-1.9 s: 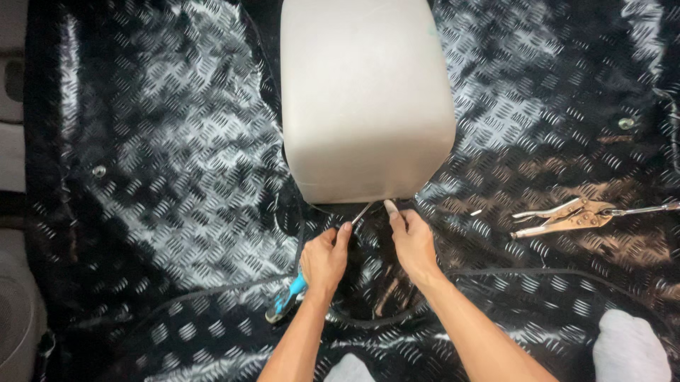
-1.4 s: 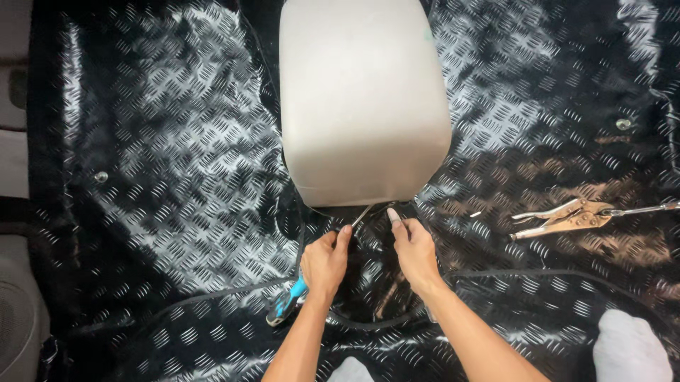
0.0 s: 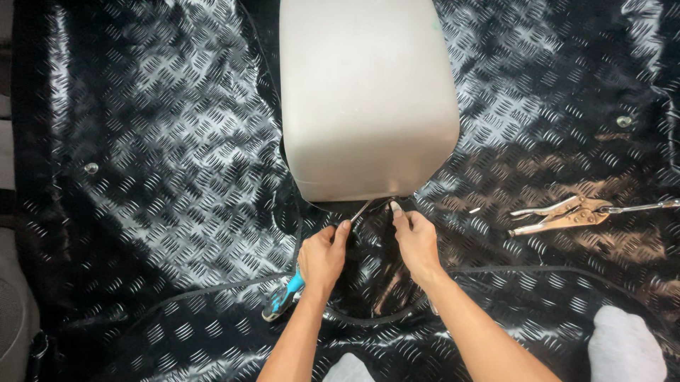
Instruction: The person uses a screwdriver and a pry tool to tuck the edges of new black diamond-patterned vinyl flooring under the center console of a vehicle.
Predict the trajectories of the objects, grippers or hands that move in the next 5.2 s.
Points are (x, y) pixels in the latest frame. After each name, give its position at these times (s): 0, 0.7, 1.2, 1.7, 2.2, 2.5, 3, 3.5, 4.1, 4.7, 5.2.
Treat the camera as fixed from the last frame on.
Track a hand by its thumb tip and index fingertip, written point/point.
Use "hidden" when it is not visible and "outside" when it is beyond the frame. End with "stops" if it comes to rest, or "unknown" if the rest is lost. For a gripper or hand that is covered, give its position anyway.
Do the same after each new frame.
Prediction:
screwdriver with blue and black handle: (316, 263) (316, 263) (316, 263) (328, 273) (333, 270) (329, 267) (325, 269) (324, 268) (328, 269) (346, 304) (362, 283)
flat metal pry tool: (414, 256) (415, 255) (415, 254) (414, 259) (412, 256) (413, 254) (429, 260) (423, 252) (421, 250) (409, 254) (433, 242)
left hand: (346, 220)/(334, 247) (346, 221)/(335, 246) (346, 223)/(335, 248) (352, 229)/(346, 253) (357, 226)/(354, 243) (355, 225)/(348, 246) (356, 225)/(347, 245) (355, 224)/(347, 246) (357, 224)/(348, 248) (353, 272)/(360, 290) (374, 247)/(380, 263)
right hand: (397, 210)/(394, 225) (395, 208)/(394, 227) (394, 206)/(395, 227) (394, 204)/(392, 225) (392, 200)/(390, 220) (393, 202)/(392, 221) (411, 223)/(405, 237) (402, 212)/(399, 228) (399, 206)/(396, 224) (393, 198)/(391, 215) (404, 204)/(402, 220)

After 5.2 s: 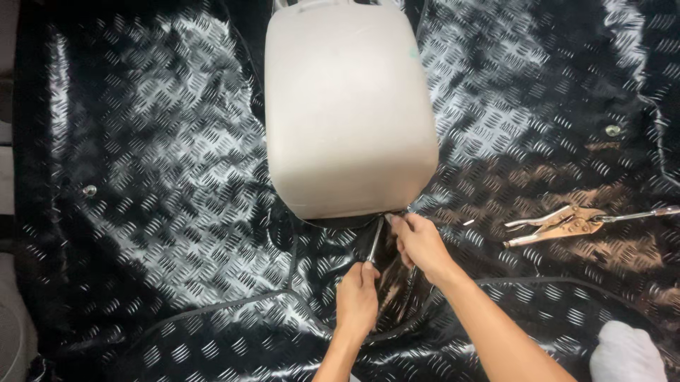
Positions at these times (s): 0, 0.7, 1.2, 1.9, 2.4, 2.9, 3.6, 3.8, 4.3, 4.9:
screwdriver with blue and black handle: (355, 299) (353, 308) (375, 317) (369, 320) stops
flat metal pry tool: (425, 256) (427, 255) (423, 254) (414, 269) (415, 277) (412, 267) (420, 265) (421, 264) (412, 266) (419, 266)
left hand: (366, 262)/(374, 277) (371, 280)/(368, 288) (411, 304)/(404, 302) (384, 217)/(304, 221) stops
right hand: (395, 219)/(394, 235) (393, 218)/(392, 236) (390, 217)/(390, 235) (391, 212)/(387, 228) (418, 235)/(403, 238) (409, 243)/(395, 253) (402, 241)/(397, 238) (401, 235)/(404, 225) stops

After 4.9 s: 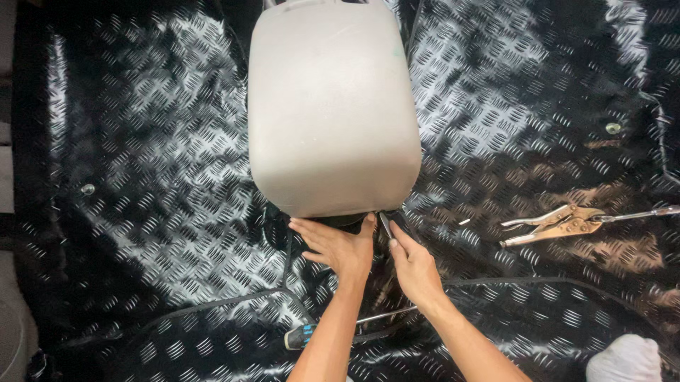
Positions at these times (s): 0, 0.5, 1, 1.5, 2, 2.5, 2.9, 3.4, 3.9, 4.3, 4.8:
flat metal pry tool: (411, 267) (409, 266) (388, 265) (414, 261) (428, 249) (403, 264) (400, 269) (409, 265) (403, 271) (399, 271) (396, 271)
right hand: (394, 241)/(394, 222) (391, 235)/(391, 218) (378, 232)/(381, 217) (391, 236)/(387, 216) (392, 225)/(389, 215) (378, 224)/(378, 227) (382, 226)/(376, 236) (386, 236)/(379, 240) (384, 234)/(378, 238) (380, 236)/(374, 243) (378, 225)/(370, 234)

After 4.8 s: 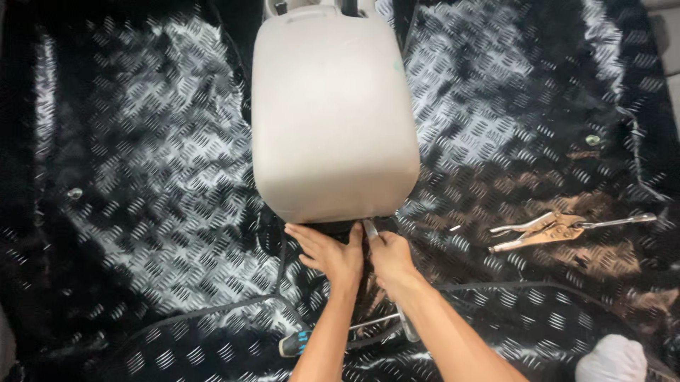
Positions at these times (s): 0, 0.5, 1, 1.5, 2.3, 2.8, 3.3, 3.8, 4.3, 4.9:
flat metal pry tool: (390, 279) (384, 280) (382, 284) (388, 272) (395, 277) (390, 273) (402, 269) (393, 269) (386, 278) (399, 271)
right hand: (372, 234)/(364, 242) (369, 228)/(364, 238) (375, 244)/(365, 246) (375, 231)/(368, 240) (379, 236)/(375, 253) (378, 229)/(371, 243) (376, 226)/(375, 245) (373, 231)/(370, 249) (366, 223)/(358, 238) (382, 248)/(378, 254)

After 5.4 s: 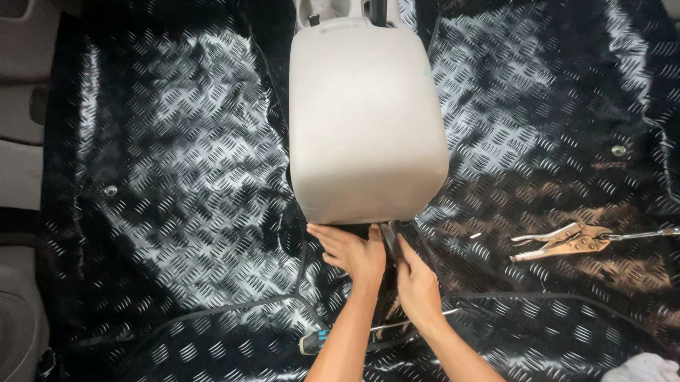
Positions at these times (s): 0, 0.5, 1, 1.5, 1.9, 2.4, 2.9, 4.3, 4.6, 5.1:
right hand: (403, 257)/(402, 233) (400, 255)/(398, 231) (393, 246)/(394, 252) (386, 222)/(379, 230) (405, 255)/(403, 261) (396, 241)/(399, 249) (394, 240)/(397, 249) (391, 236)/(393, 252) (390, 230)/(388, 245) (386, 230)/(381, 247)

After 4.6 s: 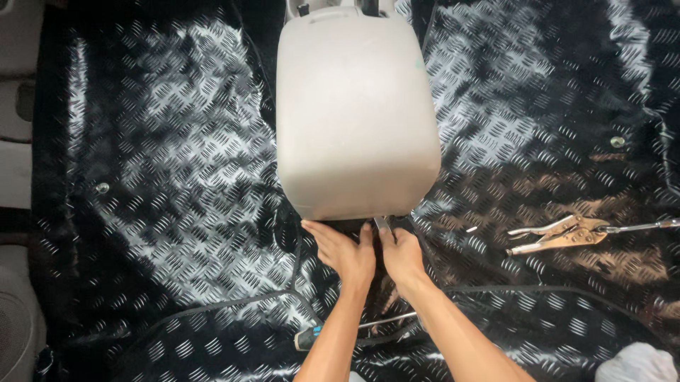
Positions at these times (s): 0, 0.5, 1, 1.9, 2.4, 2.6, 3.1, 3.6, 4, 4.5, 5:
left hand: (370, 225)/(305, 223) (365, 220)/(301, 224) (364, 222)/(302, 225) (365, 226)/(303, 224) (361, 225)/(302, 226) (361, 225)/(302, 225) (363, 228)/(304, 225) (356, 232)/(302, 229) (354, 229)/(300, 228) stops
right hand: (385, 229)/(383, 244) (380, 229)/(376, 246) (384, 234)/(385, 248) (376, 223)/(375, 241) (394, 250)/(391, 262) (389, 244)/(389, 255) (380, 232)/(383, 250) (380, 247)/(379, 260) (379, 241)/(383, 254) stops

